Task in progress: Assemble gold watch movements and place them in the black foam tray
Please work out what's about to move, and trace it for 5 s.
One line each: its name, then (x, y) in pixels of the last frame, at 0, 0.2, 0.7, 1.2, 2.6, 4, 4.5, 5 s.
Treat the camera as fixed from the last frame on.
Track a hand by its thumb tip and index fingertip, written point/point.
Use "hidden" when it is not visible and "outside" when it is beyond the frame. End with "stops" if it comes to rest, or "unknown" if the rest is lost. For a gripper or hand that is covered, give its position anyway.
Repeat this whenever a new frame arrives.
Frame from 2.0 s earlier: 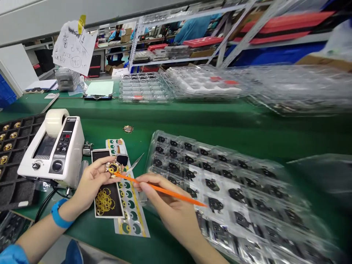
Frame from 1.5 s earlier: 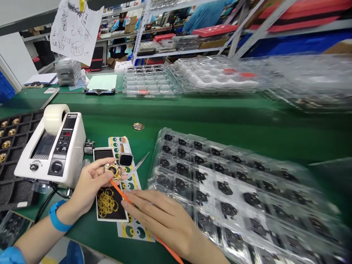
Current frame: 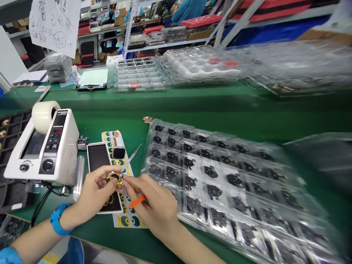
orange plastic stick: (137, 201) (137, 188) (144, 188) (131, 191) (145, 176) (146, 204) (141, 200) (140, 201)
gold watch case: (115, 179) (118, 179) (120, 176) (101, 162) (120, 177) (114, 181) (116, 184) (117, 185)
left hand: (123, 180)/(123, 170) (121, 184)/(126, 168) (118, 185)/(124, 166) (111, 165)/(103, 153) (121, 187)/(127, 169) (122, 185)/(112, 184) (120, 186)/(125, 178) (120, 187)/(123, 179)
right hand: (129, 182)/(123, 180) (128, 176)/(124, 178) (131, 182)/(130, 191) (144, 184)/(131, 182) (126, 176)/(124, 181) (127, 186)/(119, 187) (125, 183)/(118, 184) (124, 183)/(118, 183)

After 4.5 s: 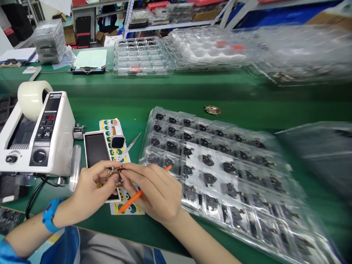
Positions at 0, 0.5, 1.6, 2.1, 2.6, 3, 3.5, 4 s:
orange plastic stick: (142, 191) (141, 192) (152, 187) (156, 196) (163, 187) (151, 170) (147, 167) (145, 167)
gold watch case: (115, 175) (115, 175) (112, 170) (132, 158) (128, 165) (122, 166) (122, 173) (124, 173)
left hand: (119, 177)/(124, 168) (119, 177)/(122, 169) (117, 172)/(121, 169) (62, 194)/(76, 184) (31, 191)/(34, 205) (116, 177)/(106, 192) (121, 172)/(111, 187) (119, 172)/(112, 185)
right hand: (125, 174)/(118, 175) (124, 173)/(118, 174) (126, 171)/(133, 195) (126, 181)/(130, 185) (134, 189)/(128, 190) (140, 175)/(133, 183) (137, 173)/(129, 182) (136, 171)/(129, 181)

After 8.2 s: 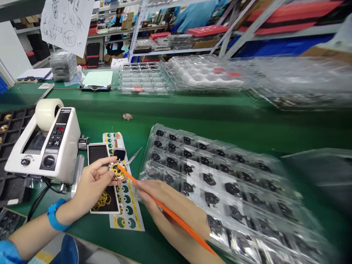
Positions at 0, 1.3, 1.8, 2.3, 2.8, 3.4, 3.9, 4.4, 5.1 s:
orange plastic stick: (165, 210) (137, 208) (139, 212) (178, 205) (139, 197) (146, 207) (123, 204) (198, 144) (158, 175)
gold watch case: (118, 171) (116, 172) (116, 173) (111, 178) (119, 179) (109, 166) (108, 163) (112, 168) (118, 172)
left hand: (120, 170)/(119, 158) (123, 173)/(120, 162) (122, 173)/(120, 163) (127, 184)/(119, 174) (124, 189)/(127, 171) (111, 174)/(112, 155) (114, 170)/(111, 152) (120, 178)/(117, 158) (121, 177)/(124, 160)
right hand: (143, 191)/(131, 186) (128, 193)/(118, 186) (126, 193)/(118, 188) (163, 191)/(148, 177) (127, 179)/(125, 180) (125, 191)/(128, 203) (111, 201)/(108, 203) (180, 144)/(173, 145) (134, 172)/(131, 181)

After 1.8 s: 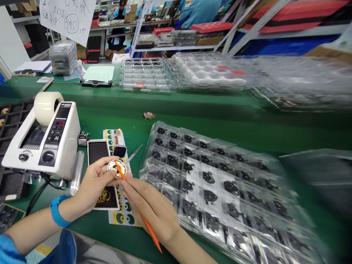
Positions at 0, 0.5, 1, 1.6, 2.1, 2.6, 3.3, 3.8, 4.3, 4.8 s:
orange plastic stick: (140, 209) (182, 203) (140, 194) (148, 204) (122, 200) (200, 141) (160, 173) (153, 176) (149, 178) (139, 177)
gold watch case: (117, 169) (112, 174) (120, 176) (109, 162) (108, 159) (113, 164) (119, 169) (123, 173) (122, 174) (119, 173)
small flat black component: hidden hidden hidden hidden hidden hidden (128, 170) (124, 175) (122, 175) hidden
left hand: (124, 170)/(121, 160) (128, 181)/(120, 170) (124, 185)/(128, 167) (112, 170)/(113, 151) (115, 166)/(112, 148) (121, 175)/(118, 155) (122, 174)/(125, 157) (122, 180)/(132, 163) (124, 182)/(131, 167) (126, 173)/(123, 167)
right hand: (127, 190)/(119, 185) (166, 188)/(151, 174) (129, 176)/(126, 177) (126, 188)/(129, 200) (111, 197)/(107, 199) (182, 142)/(174, 143) (135, 169)/(132, 178) (131, 173)/(130, 182) (131, 172)/(130, 181) (125, 173)/(125, 175)

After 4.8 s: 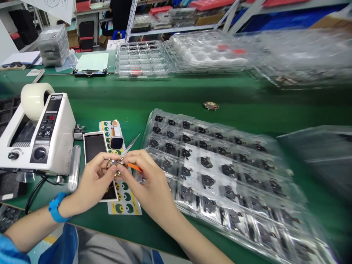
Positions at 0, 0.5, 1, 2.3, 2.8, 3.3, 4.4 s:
orange plastic stick: (136, 168) (149, 197) (144, 187) (151, 182) (159, 185) (143, 182) (135, 170)
gold watch case: (115, 166) (117, 168) (116, 171) (112, 165) (123, 168) (121, 177) (118, 174)
left hand: (122, 165)/(119, 159) (120, 170)/(108, 168) (123, 174)/(124, 164) (116, 166)/(119, 170) (37, 191)/(63, 178) (38, 187)/(45, 196) (113, 174)/(106, 188)
right hand: (122, 164)/(121, 167) (128, 177)/(118, 177) (126, 172)/(117, 172) (125, 165)/(132, 188) (126, 181)/(126, 180) (128, 182)/(125, 189) (126, 172)/(124, 185)

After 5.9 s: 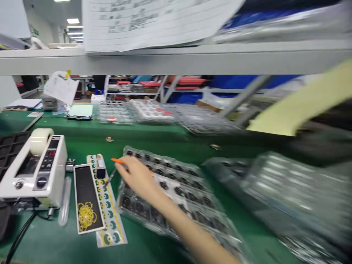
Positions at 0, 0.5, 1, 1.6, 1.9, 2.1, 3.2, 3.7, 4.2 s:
orange plastic stick: (121, 162) (126, 168) (134, 176) (132, 209) (127, 208) (124, 215) (110, 211) (124, 211) (121, 217)
right hand: (117, 163)/(116, 166) (124, 169)/(120, 172) (144, 173)/(122, 176) (122, 205)/(111, 201) (121, 208)/(109, 209) (119, 211)/(106, 214) (108, 208)/(94, 198) (116, 207)/(104, 204) (115, 213)/(102, 213)

